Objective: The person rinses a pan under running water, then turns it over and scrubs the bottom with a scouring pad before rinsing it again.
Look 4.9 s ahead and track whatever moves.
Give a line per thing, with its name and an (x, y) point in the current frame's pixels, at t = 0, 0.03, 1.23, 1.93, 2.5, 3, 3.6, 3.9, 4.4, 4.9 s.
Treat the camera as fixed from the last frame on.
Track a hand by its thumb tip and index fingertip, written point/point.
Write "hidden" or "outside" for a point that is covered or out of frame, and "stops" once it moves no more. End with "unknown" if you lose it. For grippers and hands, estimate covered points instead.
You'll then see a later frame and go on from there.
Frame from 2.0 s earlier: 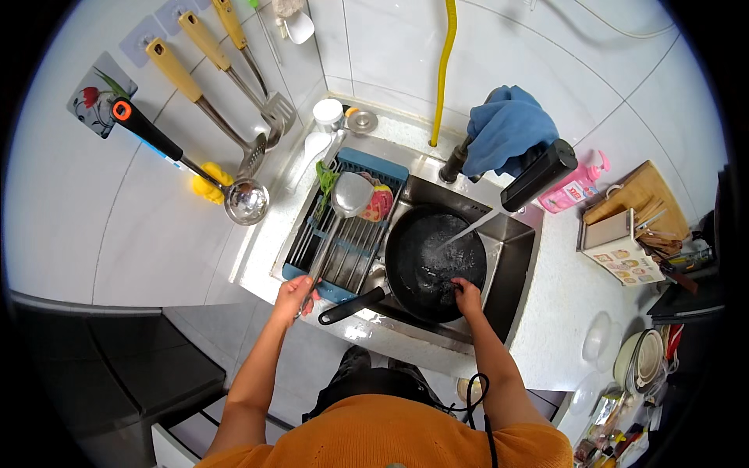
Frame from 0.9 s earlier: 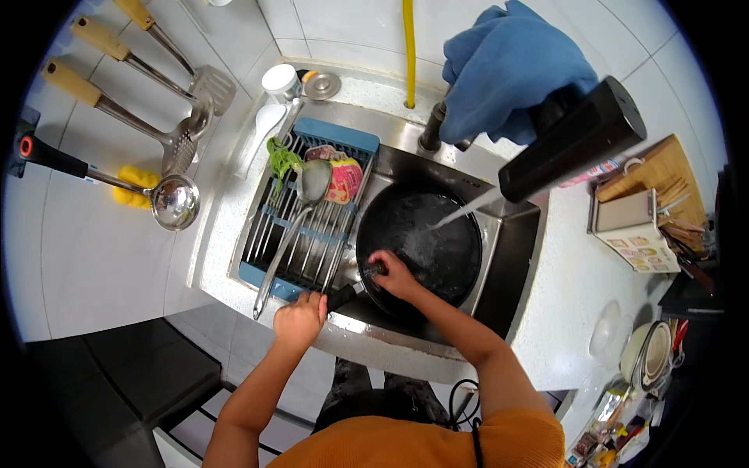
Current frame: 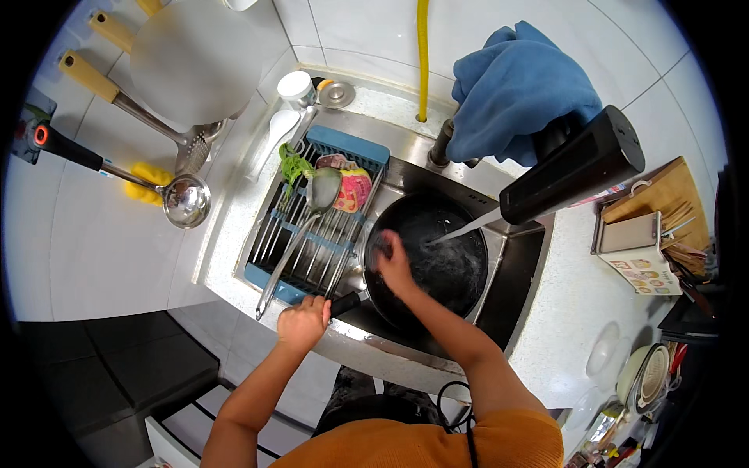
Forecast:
steel wool scouring pad: (382, 246) (382, 235) (420, 317) (392, 291) (460, 279) (423, 202) (454, 208) (379, 216) (388, 237) (456, 259)
right hand: (379, 253)/(384, 235) (382, 239)/(388, 221) (423, 318)/(415, 310) (403, 301)/(393, 290) (461, 287)/(454, 281) (429, 209)/(426, 197) (452, 212)/(461, 202) (374, 221)/(379, 212) (393, 241)/(398, 227) (455, 262)/(457, 252)

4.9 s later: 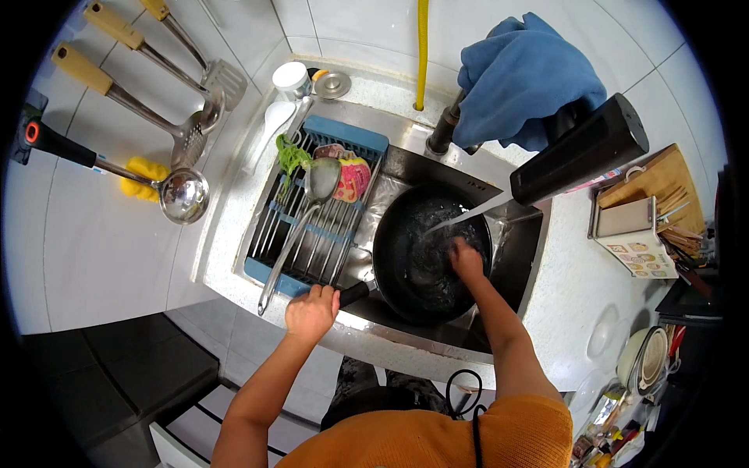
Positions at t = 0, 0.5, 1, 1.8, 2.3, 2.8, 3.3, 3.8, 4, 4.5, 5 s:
steel wool scouring pad: (454, 246) (378, 231) (468, 280) (387, 290) (481, 251) (440, 283) (459, 291) (447, 243) (492, 214) (474, 225) (457, 236)
right hand: (453, 249)/(454, 239) (377, 236)/(380, 222) (472, 286)/(465, 287) (387, 296)/(381, 289) (482, 273)/(480, 268) (442, 289)/(436, 282) (462, 299)/(460, 291) (451, 250)/(446, 243) (487, 223)/(491, 213) (486, 255)/(489, 256) (449, 253)/(454, 237)

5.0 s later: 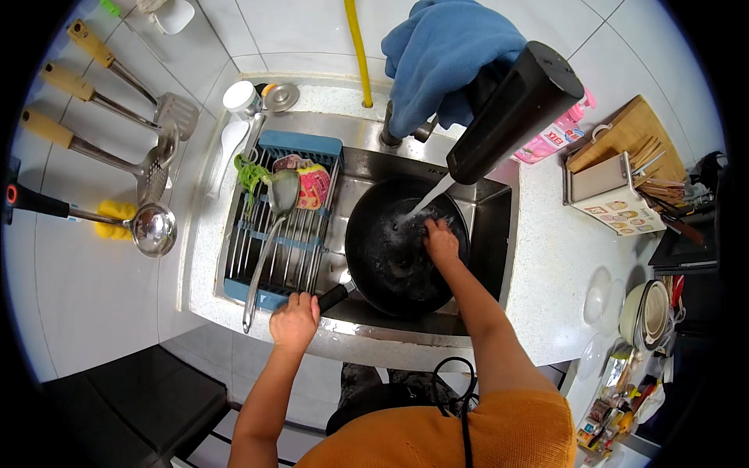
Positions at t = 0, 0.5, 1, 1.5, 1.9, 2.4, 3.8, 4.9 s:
black frying pan: (406, 247) (407, 246) (406, 248) (409, 249) (407, 248) (407, 247) (433, 254) (422, 282)
steel wool scouring pad: (429, 226) (433, 197) (352, 210) (440, 232) (363, 235) (409, 281) (484, 244) (492, 254)
left hand: (313, 299)/(305, 306) (315, 299)/(306, 307) (313, 299)/(304, 307) (316, 299)/(307, 307) (314, 300)/(306, 307) (316, 299)/(308, 306) (348, 304)/(361, 312) (318, 337)/(320, 322)
right hand: (424, 244)/(426, 227) (442, 189)/(446, 195) (348, 211)/(356, 202) (431, 240)/(439, 229) (363, 245)/(368, 226) (405, 288)/(409, 271) (478, 247)/(480, 241) (488, 256)/(491, 255)

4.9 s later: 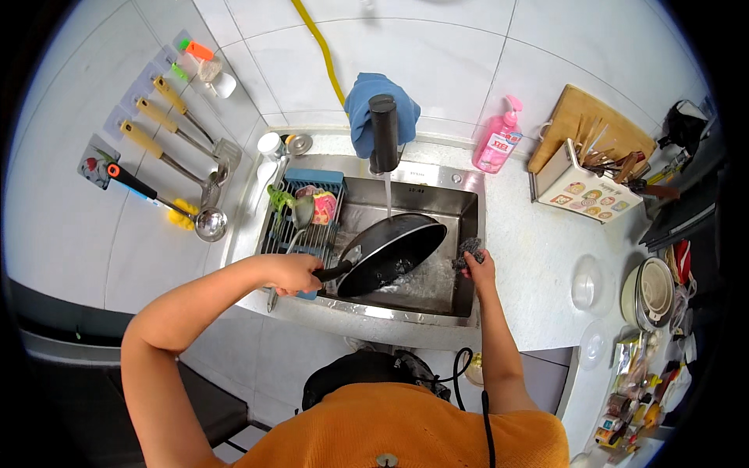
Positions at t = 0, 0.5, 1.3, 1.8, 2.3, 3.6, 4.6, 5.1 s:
black frying pan: (390, 254) (387, 251) (400, 246) (397, 240) (396, 233) (392, 239) (395, 246) (388, 252)
steel wool scouring pad: (469, 252) (469, 258) (467, 262) (470, 261) (468, 245) (450, 218) (379, 238) (380, 209)
left hand: (317, 290)/(320, 285) (308, 294)/(306, 291) (341, 293)/(353, 301) (353, 300)/(352, 299) (339, 303)/(333, 299) (333, 308)/(329, 302) (305, 291)/(306, 286) (317, 312)/(316, 309)
right hand: (465, 252)/(470, 253) (466, 258)/(470, 259) (464, 260)/(469, 260) (468, 259)/(472, 257) (468, 252)/(473, 247) (445, 220)/(443, 213) (387, 250)/(377, 240) (381, 212)/(377, 203)

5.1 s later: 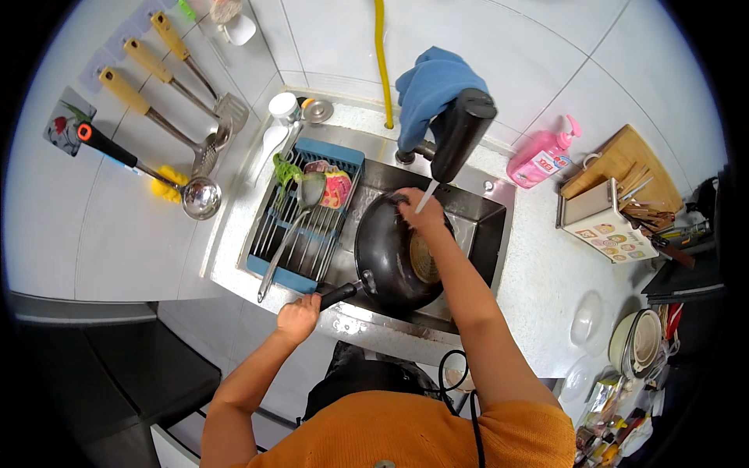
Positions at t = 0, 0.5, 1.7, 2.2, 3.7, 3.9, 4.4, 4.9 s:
steel wool scouring pad: (400, 201) (369, 243) (388, 232) (395, 210) (391, 214) (422, 204) (392, 224) (395, 236)
left hand: (313, 305)/(313, 301) (309, 317)/(309, 312) (311, 328)/(301, 316) (322, 320)/(303, 314) (324, 317)/(304, 312) (326, 319)/(306, 313) (331, 317)/(309, 313) (333, 316)/(311, 312)
right hand: (402, 205)/(399, 194) (377, 247)/(366, 236) (387, 234)/(390, 221) (389, 217)/(395, 208) (389, 218)/(392, 205) (415, 206)/(425, 197) (388, 229)/(393, 218) (392, 239)/(394, 227)

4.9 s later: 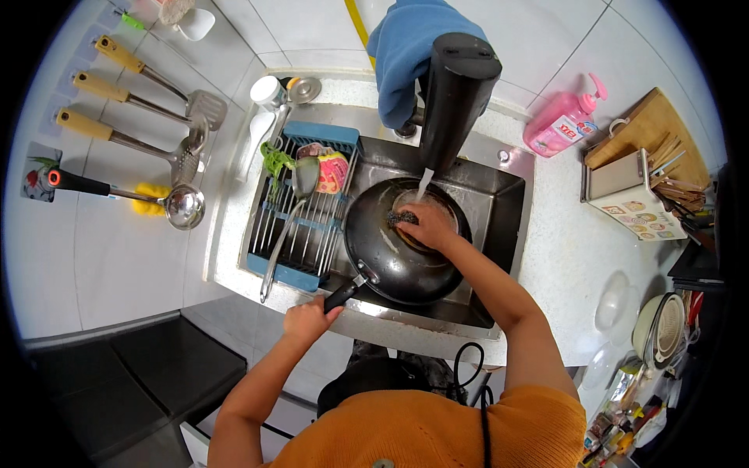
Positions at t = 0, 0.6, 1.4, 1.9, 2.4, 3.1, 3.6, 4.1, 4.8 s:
steel wool scouring pad: (401, 219) (388, 214) (399, 208) (387, 184) (385, 189) (388, 201) (404, 189) (445, 228) (398, 209)
right hand: (398, 222)/(401, 209) (388, 222)/(388, 209) (397, 213)/(399, 200) (385, 190)/(389, 178) (384, 198)/(387, 185) (386, 207)/(386, 194) (402, 195)/(407, 186) (438, 237)/(441, 225) (396, 216)/(402, 204)

